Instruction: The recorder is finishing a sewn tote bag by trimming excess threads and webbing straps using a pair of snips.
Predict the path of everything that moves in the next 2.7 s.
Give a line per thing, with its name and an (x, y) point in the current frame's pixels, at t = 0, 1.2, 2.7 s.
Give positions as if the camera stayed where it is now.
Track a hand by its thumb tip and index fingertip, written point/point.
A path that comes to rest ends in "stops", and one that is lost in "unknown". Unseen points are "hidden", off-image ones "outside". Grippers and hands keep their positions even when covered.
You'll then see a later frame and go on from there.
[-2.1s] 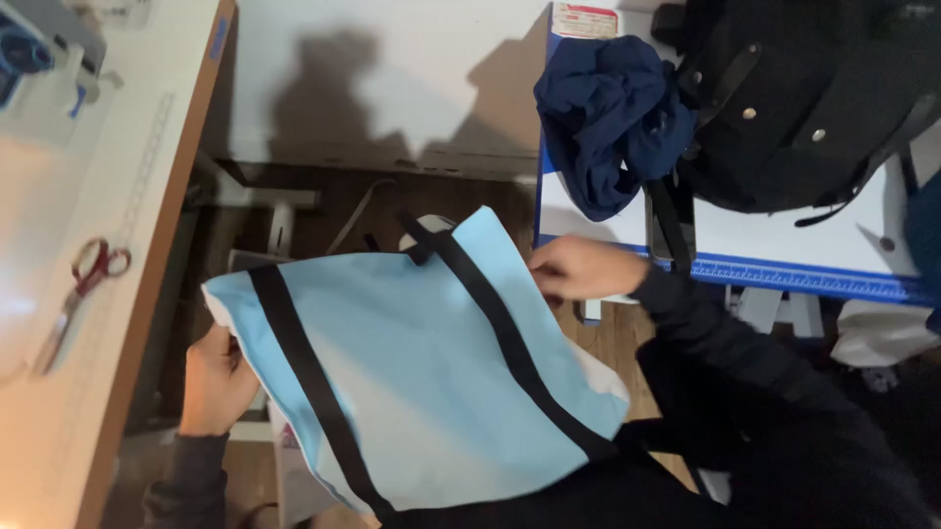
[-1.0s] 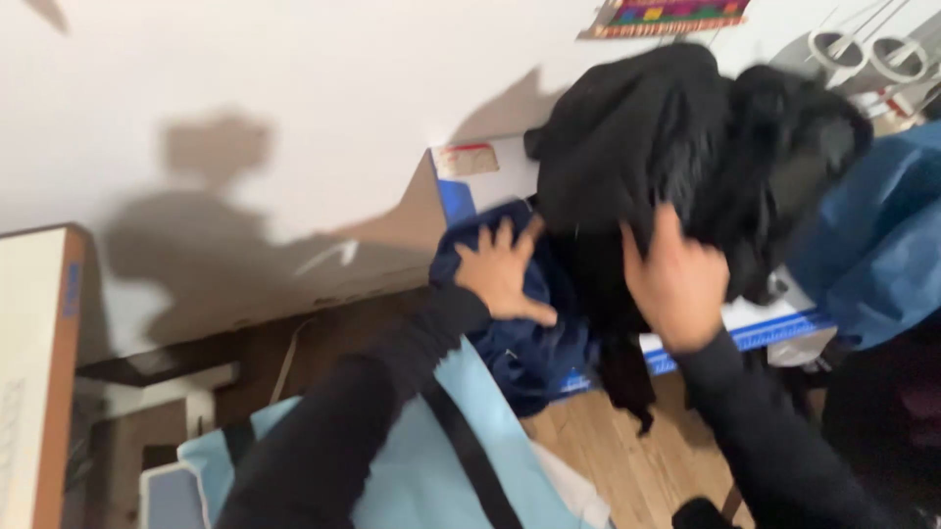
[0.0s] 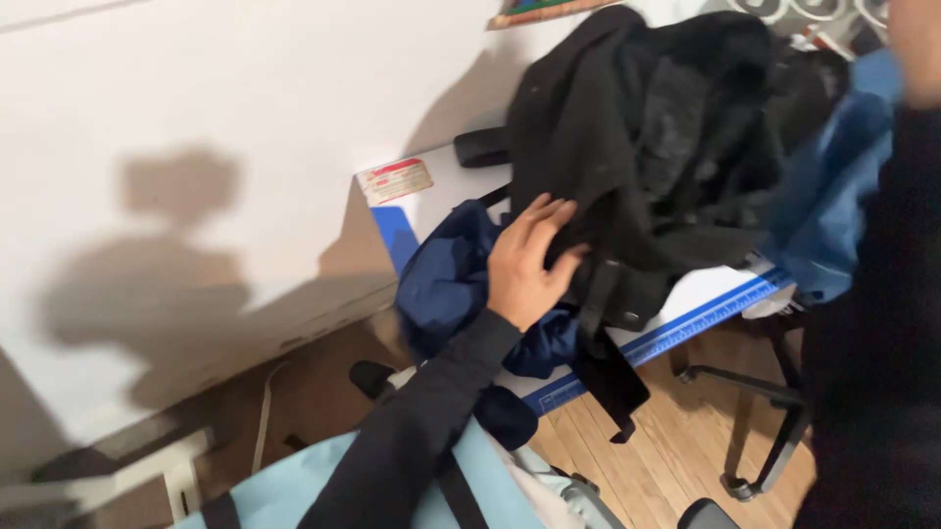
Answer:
black backpack: (662, 162) (536, 167) (628, 177)
patterned zip pouch with red lining: hidden (663, 158) (781, 208)
left hand: (589, 260)/(570, 202) (499, 222)/(455, 198) (758, 232)/(762, 216)
right hand: (728, 123)/(756, 73) (711, 178)/(717, 182) (870, 194)/(883, 187)

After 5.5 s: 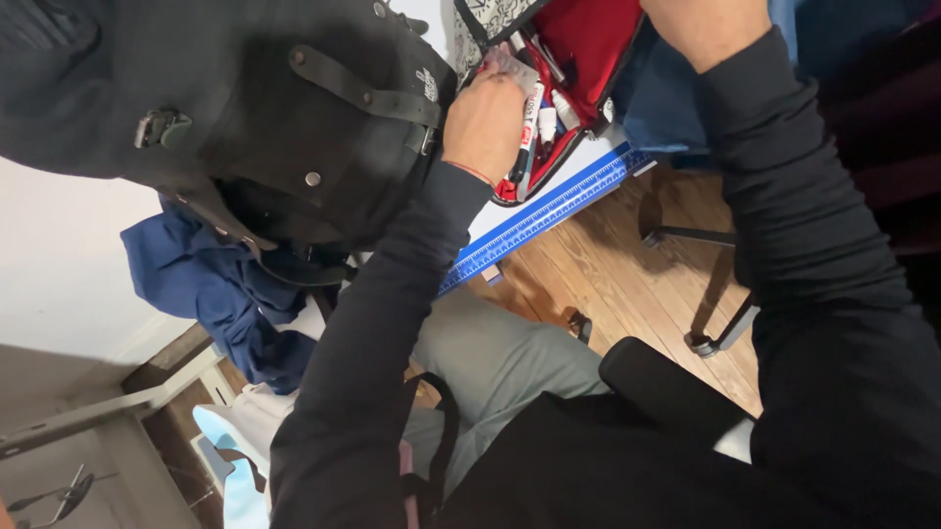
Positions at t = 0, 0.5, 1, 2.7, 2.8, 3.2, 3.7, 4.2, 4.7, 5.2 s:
patterned zip pouch with red lining: (551, 81) (556, 97) (539, 105) (563, 104) (568, 98) (559, 105) (548, 120) (545, 114) (539, 114) (528, 176)
left hand: (507, 100)/(516, 87) (520, 133)/(535, 103) (511, 128)/(513, 128) unknown

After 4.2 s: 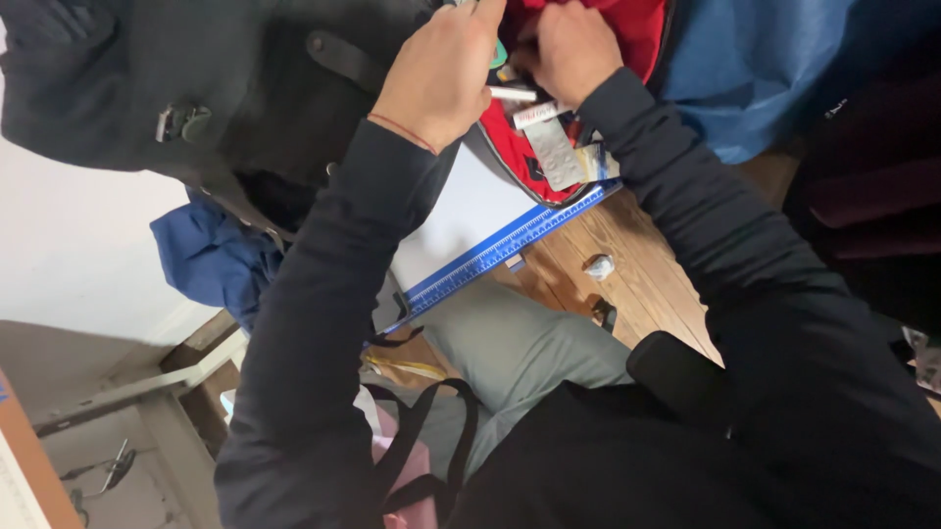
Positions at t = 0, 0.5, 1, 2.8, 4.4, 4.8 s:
patterned zip pouch with red lining: (566, 96) (560, 96) (548, 163) (548, 163) (548, 163) hidden
left hand: (478, 68)/(495, 11) (485, 70)/(505, 3) (496, 155)/(502, 129) (484, 232)/(466, 202) (517, 369)/(510, 359) outside
right hand: (516, 60)/(522, 43) (495, 47)/(515, 25) (665, 207)/(679, 194) (590, 324)/(595, 313) unknown

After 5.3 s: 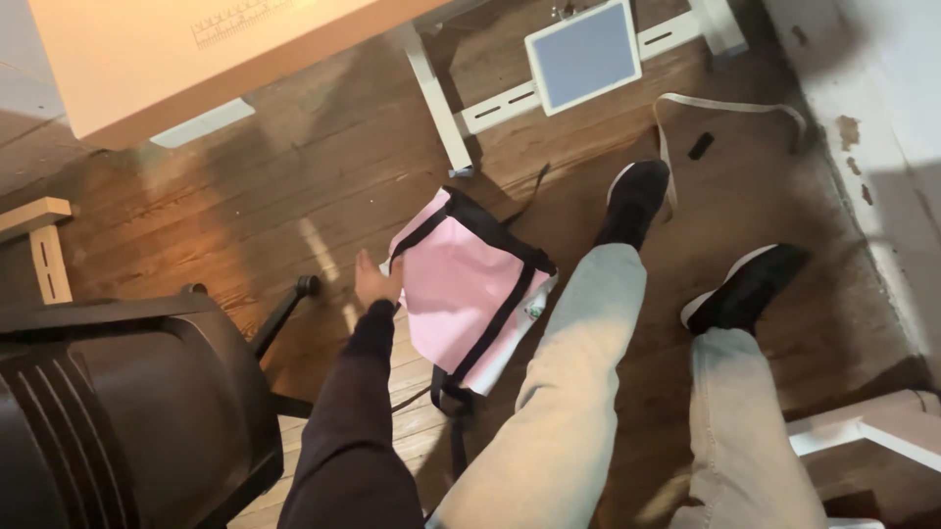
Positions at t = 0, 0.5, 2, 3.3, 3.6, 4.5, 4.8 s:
pink, blue and white tote bag with black straps: (465, 291) (460, 281) outside outside outside outside outside
left hand: (405, 259)/(367, 249) (407, 242)/(403, 228) unknown
right hand: (792, 460)/(806, 463) (758, 436)/(776, 442) outside outside outside outside outside

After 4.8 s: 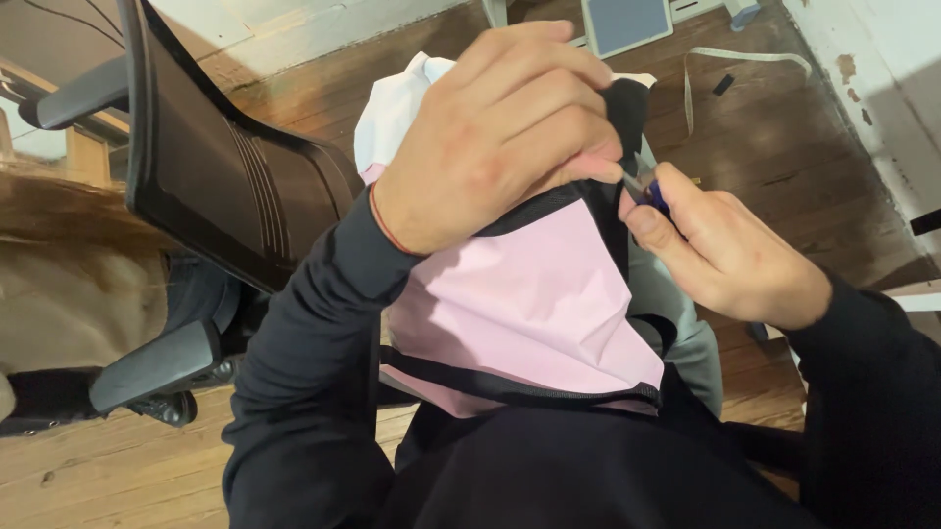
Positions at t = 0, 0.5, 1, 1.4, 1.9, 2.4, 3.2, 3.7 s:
pink, blue and white tote bag with black straps: (515, 257) (516, 256) (514, 253) (516, 245) (544, 255) (598, 263) (592, 263) (600, 265)
blue-handled thread snips: (647, 193) (632, 224) (614, 199) (689, 177) (762, 141) (899, 158) (842, 219) (814, 187)
left hand: (609, 176)/(599, 136) (625, 182)/(611, 149) (625, 176)/(616, 147) (316, 50)/(298, 5) (606, 152)/(628, 129) (757, 164)/(762, 149) (764, 201)/(753, 183) (759, 197)/(754, 186)
right hand: (634, 220)/(649, 217) (630, 235)/(635, 262) (623, 217)/(644, 257) (614, 234)/(677, 210) (679, 192)/(750, 173) (868, 195)/(882, 188) (814, 239)/(865, 189) (804, 223)/(863, 176)

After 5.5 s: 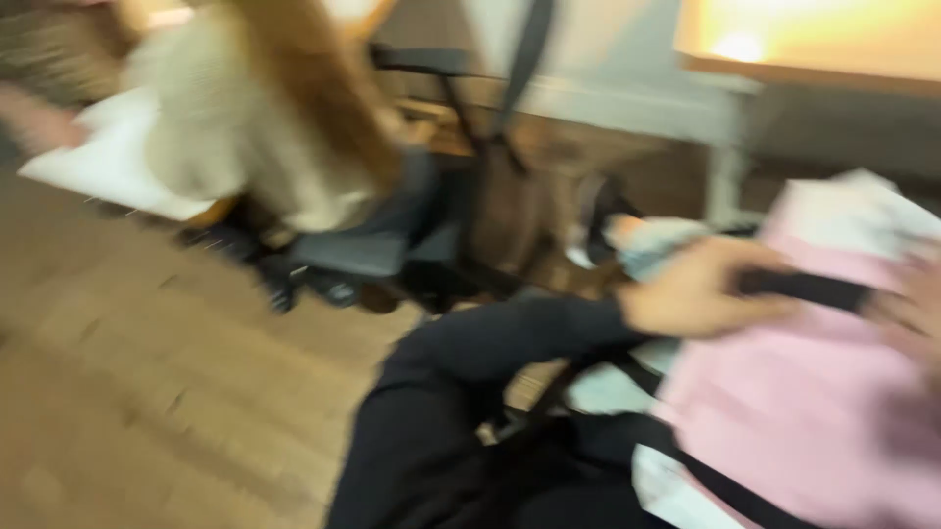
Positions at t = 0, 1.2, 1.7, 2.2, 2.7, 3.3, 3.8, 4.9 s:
pink, blue and white tote bag with black straps: (809, 367) (889, 387) (870, 389) (876, 390) (874, 391) (878, 401) (874, 402) (870, 397)
blue-handled thread snips: hidden (791, 282) (774, 286) (754, 280) (806, 275) (784, 289) (749, 293) (773, 286)
left hand: (787, 317)/(787, 295) (733, 274)/(730, 257) (715, 247)/(712, 244) (722, 255)/(720, 248) (669, 194)/(668, 187) (709, 266)/(721, 250) (711, 284)/(716, 271) (687, 254)/(692, 221)

